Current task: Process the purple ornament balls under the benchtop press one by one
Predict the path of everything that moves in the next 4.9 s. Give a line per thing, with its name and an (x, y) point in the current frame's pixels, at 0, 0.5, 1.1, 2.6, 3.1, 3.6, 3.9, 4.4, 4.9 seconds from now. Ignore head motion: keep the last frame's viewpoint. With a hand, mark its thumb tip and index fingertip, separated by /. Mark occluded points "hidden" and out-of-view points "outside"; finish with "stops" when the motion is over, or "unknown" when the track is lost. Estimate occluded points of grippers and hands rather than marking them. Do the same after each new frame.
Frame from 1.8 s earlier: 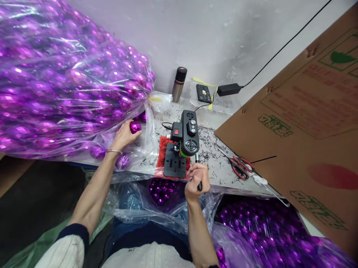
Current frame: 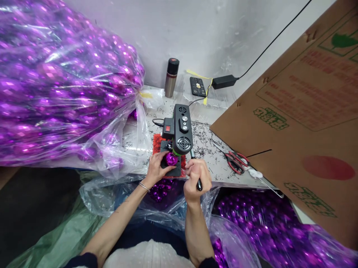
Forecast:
purple ornament ball: hidden hidden hidden hidden hidden (130, 137) (142, 149) (158, 161) (166, 158)
large tied plastic bag of purple balls: (64, 89) (64, 89) (64, 89) (28, 86) (37, 88) (39, 91) stops
left hand: (174, 166)/(169, 153) (174, 166)/(170, 153) (175, 165)/(170, 153) (129, 133)/(120, 122) (129, 133)/(128, 126) (140, 133)/(138, 132) (142, 143)/(149, 141) (157, 155)/(162, 153) (169, 161)/(164, 150)
right hand: (194, 167)/(185, 176) (190, 174)/(181, 177) (191, 175)/(181, 178) (193, 170)/(184, 178) stops

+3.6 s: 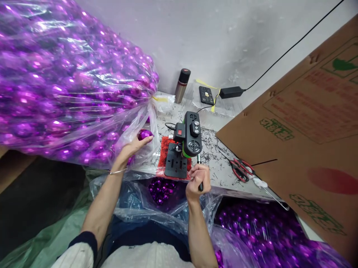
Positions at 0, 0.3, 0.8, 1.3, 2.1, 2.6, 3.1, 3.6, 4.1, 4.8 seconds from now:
purple ornament ball: (144, 136) (156, 147) (168, 161) (174, 159) (180, 161) (180, 161) (179, 161) (180, 162) (168, 192) hidden
large tied plastic bag of purple balls: (73, 89) (73, 89) (73, 89) (73, 89) (73, 89) (73, 89) (73, 89) (73, 89) (46, 81) (64, 86)
left hand: (152, 134)/(148, 133) (154, 143)/(159, 142) (165, 156)/(169, 155) (176, 163)/(171, 153) (181, 166)/(177, 154) (182, 167)/(177, 155) (182, 167)/(177, 155) (182, 167)/(177, 154) (143, 152)/(149, 144) (138, 158)/(129, 149)

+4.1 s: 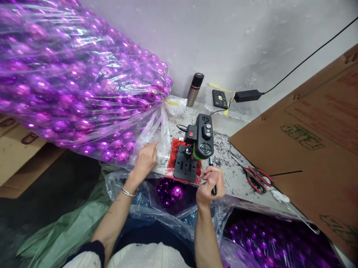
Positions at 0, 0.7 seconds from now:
large tied plastic bag of purple balls: (84, 86) (94, 90)
left hand: (154, 152)/(160, 145) (149, 157)/(141, 148)

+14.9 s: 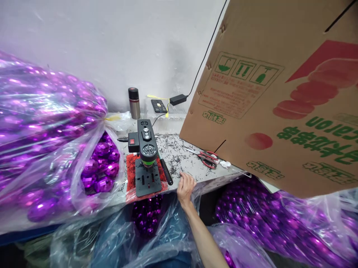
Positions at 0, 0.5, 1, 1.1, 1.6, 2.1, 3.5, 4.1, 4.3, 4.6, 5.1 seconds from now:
purple ornament ball: hidden hidden hidden hidden (112, 170) (115, 166) (150, 177) stops
black press lever: (166, 172) (166, 172) (166, 172) (166, 172) (166, 172) (166, 172) (166, 172) (165, 184) stops
right hand: (181, 180)/(178, 173) (179, 179)/(177, 173) (180, 180)/(178, 174) (181, 180)/(179, 174) (182, 181)/(181, 176) (182, 181)/(181, 176) (182, 181)/(182, 175) (164, 181)/(157, 186) (165, 186)/(160, 194) stops

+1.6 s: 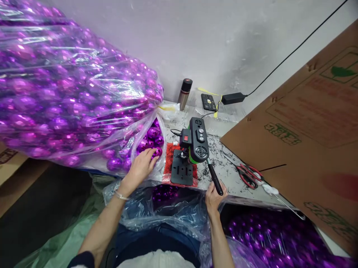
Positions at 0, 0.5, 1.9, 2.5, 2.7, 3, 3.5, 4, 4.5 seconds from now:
purple ornament ball: (157, 152) (158, 149) (183, 168) (184, 168) (184, 168) (185, 169) (185, 168) (181, 176) hidden
black press lever: (215, 179) (215, 179) (215, 179) (210, 188) (206, 188) (206, 188) (206, 188) (216, 183) (211, 187)
left hand: (156, 156)/(156, 151) (163, 152)/(158, 143) (186, 174)/(182, 161) (187, 175)/(182, 161) (187, 175)/(182, 161) (187, 175)/(182, 161) (188, 175)/(183, 161) (185, 185)/(181, 167) (159, 161)/(155, 156)
right hand: (211, 184)/(211, 178) (211, 184)/(211, 179) (212, 184)/(212, 179) (208, 184)/(198, 184) (205, 187)/(196, 191) (206, 188)/(196, 190) (205, 187)/(196, 189) (215, 174)/(204, 183) (210, 179)/(200, 188)

